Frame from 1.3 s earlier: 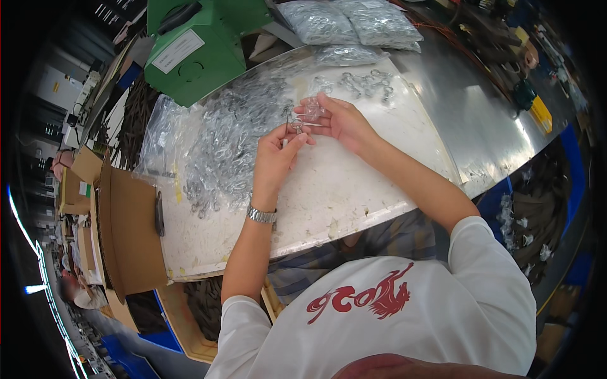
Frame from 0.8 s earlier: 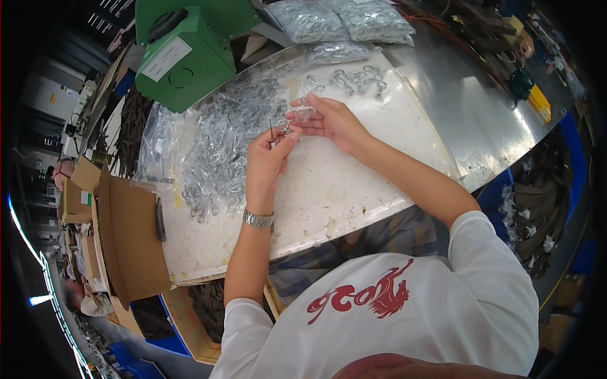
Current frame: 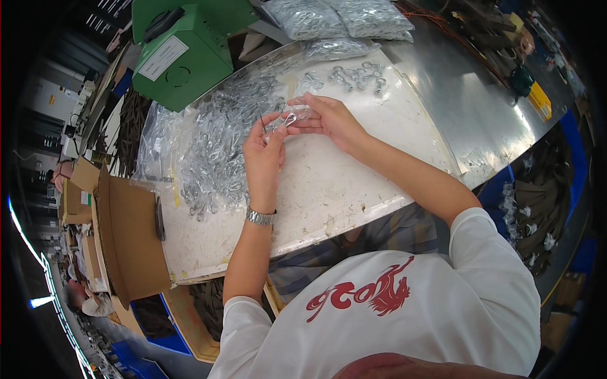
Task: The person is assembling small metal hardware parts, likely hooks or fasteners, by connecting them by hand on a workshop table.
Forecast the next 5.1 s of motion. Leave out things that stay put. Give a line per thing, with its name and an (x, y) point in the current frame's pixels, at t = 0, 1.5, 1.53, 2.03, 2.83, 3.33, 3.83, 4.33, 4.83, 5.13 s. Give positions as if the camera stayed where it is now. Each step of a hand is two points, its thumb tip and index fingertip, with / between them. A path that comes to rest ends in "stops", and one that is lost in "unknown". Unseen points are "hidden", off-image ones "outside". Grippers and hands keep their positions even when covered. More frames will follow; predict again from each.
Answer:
thin metal pick with yellow handle: (265, 131) (274, 128) (274, 128) (264, 132) (246, 147) (270, 161) (254, 144) (239, 128) (250, 127) (254, 128)
silver snap hook in clear plastic: (287, 121) (292, 117) (291, 117) (293, 140) (290, 130) (289, 126) (289, 124) hidden hidden hidden
left hand: (284, 126)/(284, 116) (289, 125)/(282, 107) (290, 125)/(283, 108) (284, 130)/(291, 128) (244, 123)/(254, 125) (279, 139)/(289, 121) (286, 133)/(291, 119) (244, 122)/(257, 121) (255, 120)/(268, 121) (254, 113)/(259, 109)
right hand: (307, 94)/(290, 105) (294, 116)/(281, 126) (294, 116)/(282, 127) (293, 133)/(293, 150) (296, 131)/(298, 135) (295, 127)/(298, 137) (294, 125)/(290, 135) (319, 98)/(300, 84) (295, 110)/(291, 108) (293, 101)/(294, 102)

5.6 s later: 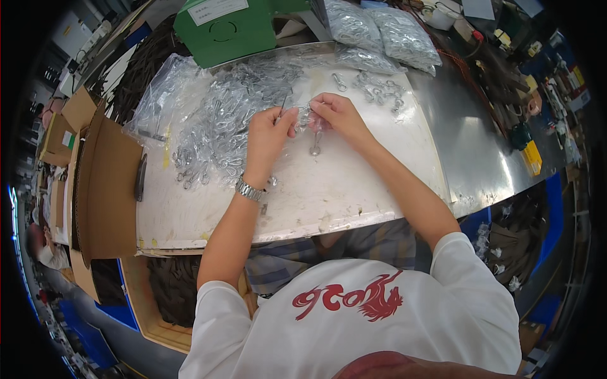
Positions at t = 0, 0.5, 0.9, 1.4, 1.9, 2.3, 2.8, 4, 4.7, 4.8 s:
thin metal pick with yellow handle: (281, 112) (278, 113) (300, 119) (287, 121) (273, 118) (270, 118) (273, 118) (280, 117) stops
silver snap hook in clear plastic: (303, 114) (305, 114) (318, 115) (310, 119) (306, 112) (303, 113) (307, 112) stops
left hand: (297, 111)/(294, 127) (295, 108)/(301, 115) (317, 123)/(323, 129) (307, 125)/(309, 126) (296, 114)/(298, 112) (294, 113)/(296, 111) (297, 114)/(300, 113) (302, 112)/(299, 106) (303, 110)/(301, 102) (303, 111)/(303, 102)
right hand: (311, 104)/(309, 110) (319, 100)/(316, 107) (325, 91)/(326, 97) (322, 93)/(309, 98) (327, 91)/(317, 99) (322, 95)/(311, 102) (325, 93)/(312, 101) (322, 98)/(312, 104) (314, 104)/(303, 111) (312, 107)/(303, 117)

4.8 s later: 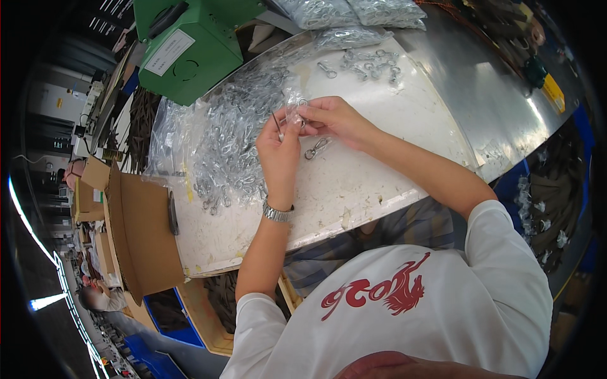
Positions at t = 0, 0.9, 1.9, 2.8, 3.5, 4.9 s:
thin metal pick with yellow handle: (278, 126) (267, 124) hidden hidden (286, 119) (294, 123)
silver snap hook in clear plastic: (308, 123) (308, 123) hidden (287, 133) (280, 134) (275, 133)
left hand: (293, 115)/(292, 105) (287, 122)/(289, 116) (295, 122)/(301, 111) (306, 128)/(299, 111) (299, 119)/(304, 124) (310, 120)/(321, 121)
right hand: (303, 107)/(298, 119) (301, 119)/(301, 132) (310, 117)/(313, 122) (317, 106)/(315, 105) (307, 105)/(308, 109) (309, 101)/(302, 115)

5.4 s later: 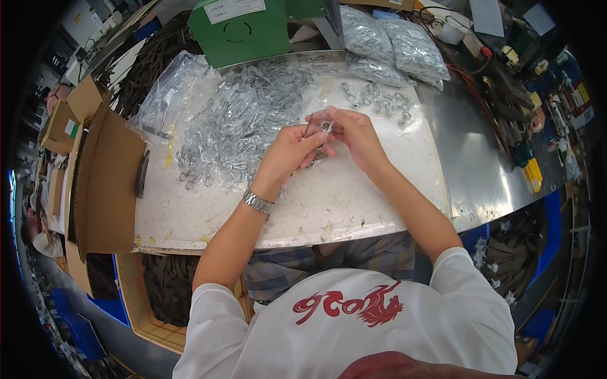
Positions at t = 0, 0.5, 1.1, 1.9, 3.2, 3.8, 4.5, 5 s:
thin metal pick with yellow handle: (306, 130) (304, 127) (289, 122) (301, 128) (291, 122) (281, 135) (282, 122) (284, 113)
silver snap hook in clear plastic: (325, 128) (324, 125) (316, 122) (318, 120) (314, 132) (315, 127) (316, 126) hidden
left hand: (325, 134)/(332, 139) (322, 131)/(328, 135) (311, 120)/(316, 120) (318, 127)/(318, 117) (310, 123)/(308, 129) (284, 111)/(294, 106) (312, 129)/(321, 117) (292, 114)/(298, 115)
right hand: (334, 107)/(317, 118) (340, 104)/(326, 113) (341, 105)/(326, 112) (333, 112)/(317, 116) (319, 138)/(319, 136) (322, 127)/(324, 139) (321, 125)/(323, 143) (328, 157)/(319, 146)

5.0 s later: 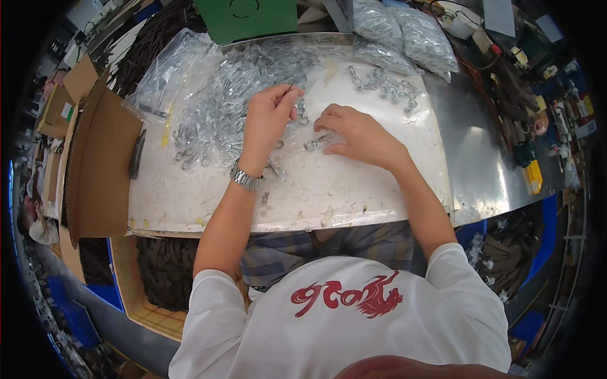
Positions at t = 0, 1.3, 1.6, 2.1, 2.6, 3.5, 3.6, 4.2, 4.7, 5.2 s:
thin metal pick with yellow handle: (286, 93) (298, 100) (314, 111) (304, 105) (293, 104) (291, 102) (292, 102) (297, 101) (292, 100) (309, 115)
silver snap hook in clear plastic: (318, 143) (323, 120) (322, 124) (326, 123) (317, 117) (317, 114) (316, 114) (324, 120) (339, 89) (330, 102)
left hand: (295, 94)/(301, 96) (313, 109)/(309, 119) (314, 115)/(310, 116) (310, 109)/(310, 112) (309, 108)/(311, 112) (309, 107)/(309, 116) (308, 106)/(308, 114) (312, 106)/(313, 109) (307, 96)/(310, 96) (327, 114)/(332, 119)
right hand: (331, 140)/(321, 129) (325, 116)/(325, 122) (320, 126)/(313, 131) (325, 113)/(316, 128) (321, 114)/(315, 124) (319, 118)/(317, 123) (320, 115)/(316, 123) (325, 128)/(322, 135) (337, 91)/(322, 94) (339, 85)/(315, 93)

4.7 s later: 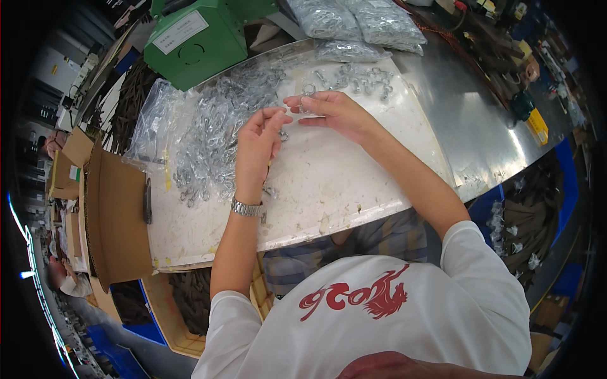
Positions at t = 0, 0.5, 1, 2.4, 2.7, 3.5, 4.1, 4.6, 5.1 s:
thin metal pick with yellow handle: (265, 121) (285, 131) (278, 126) (269, 126) (271, 125) (256, 119) (262, 122) (246, 136) hidden
silver snap hook in clear plastic: (305, 98) (301, 113) (299, 114) (292, 116) (293, 115) (298, 116) (297, 131) (293, 120) (294, 123)
left hand: (276, 114)/(281, 113) (301, 125)/(309, 128) (296, 122)/(308, 127) (287, 118)/(292, 114) (289, 120)/(290, 109) (279, 118)/(283, 112) (287, 123)/(288, 122) (254, 117)/(260, 107) (290, 127)/(300, 113)
right hand: (304, 101)/(292, 107) (304, 94)/(285, 108) (303, 100)/(287, 109) (314, 94)/(300, 102) (312, 99)/(299, 102) (296, 114)/(290, 123) (297, 123)/(289, 132) (296, 119)/(293, 127) (298, 121)/(298, 130)

